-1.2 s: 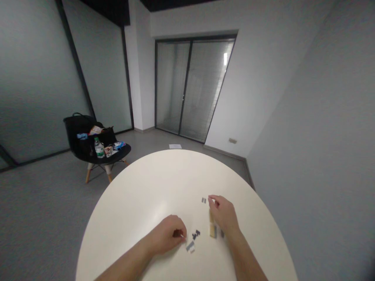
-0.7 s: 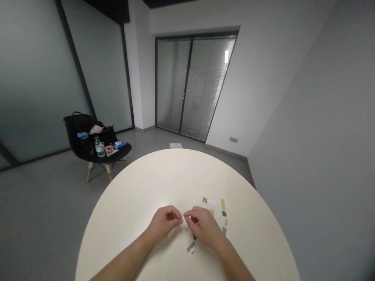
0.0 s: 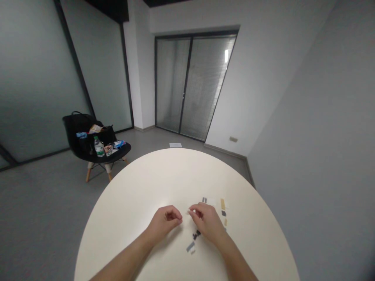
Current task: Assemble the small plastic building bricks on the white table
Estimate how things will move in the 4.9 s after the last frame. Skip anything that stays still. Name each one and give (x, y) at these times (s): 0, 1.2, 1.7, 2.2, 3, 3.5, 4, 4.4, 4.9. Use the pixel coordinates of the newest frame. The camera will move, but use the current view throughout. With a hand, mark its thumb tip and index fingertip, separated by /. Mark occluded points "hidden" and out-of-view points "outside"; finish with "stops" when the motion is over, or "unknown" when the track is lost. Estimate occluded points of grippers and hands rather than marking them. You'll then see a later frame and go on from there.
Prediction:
small white brick: (187, 212) (205, 205) stops
long gray flat brick: (190, 246) (190, 246) (188, 242) (183, 229) (181, 220) (183, 218) (204, 208) (201, 212) (198, 211)
left hand: (182, 221)/(180, 220) (195, 257)/(198, 247) (186, 249)/(190, 247) (176, 227)/(182, 230) (179, 220)/(174, 222) stops
right hand: (191, 211)/(188, 213) (208, 203)/(208, 207) (211, 199)/(209, 202) (201, 204)/(198, 206) (186, 221)/(183, 219) (188, 218)/(185, 219) (208, 210)/(206, 210) (209, 217)/(206, 219) (201, 211)/(200, 217)

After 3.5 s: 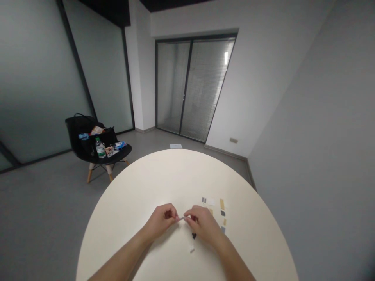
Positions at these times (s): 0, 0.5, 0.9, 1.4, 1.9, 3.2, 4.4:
long gray flat brick: (182, 218) (203, 208) (200, 213) (197, 212) (198, 211) (200, 214) hidden
left hand: (178, 219)/(174, 220) (178, 219)/(173, 221) (178, 220)/(174, 222) (178, 221)/(174, 222) (178, 221)/(174, 222) (194, 257)/(195, 253) (189, 231)/(180, 221)
right hand: (186, 218)/(184, 219) (206, 210)/(204, 211) (207, 217)/(205, 219) (200, 211)/(198, 217) (201, 209)/(196, 212) (207, 203)/(209, 213) (186, 230)/(181, 228)

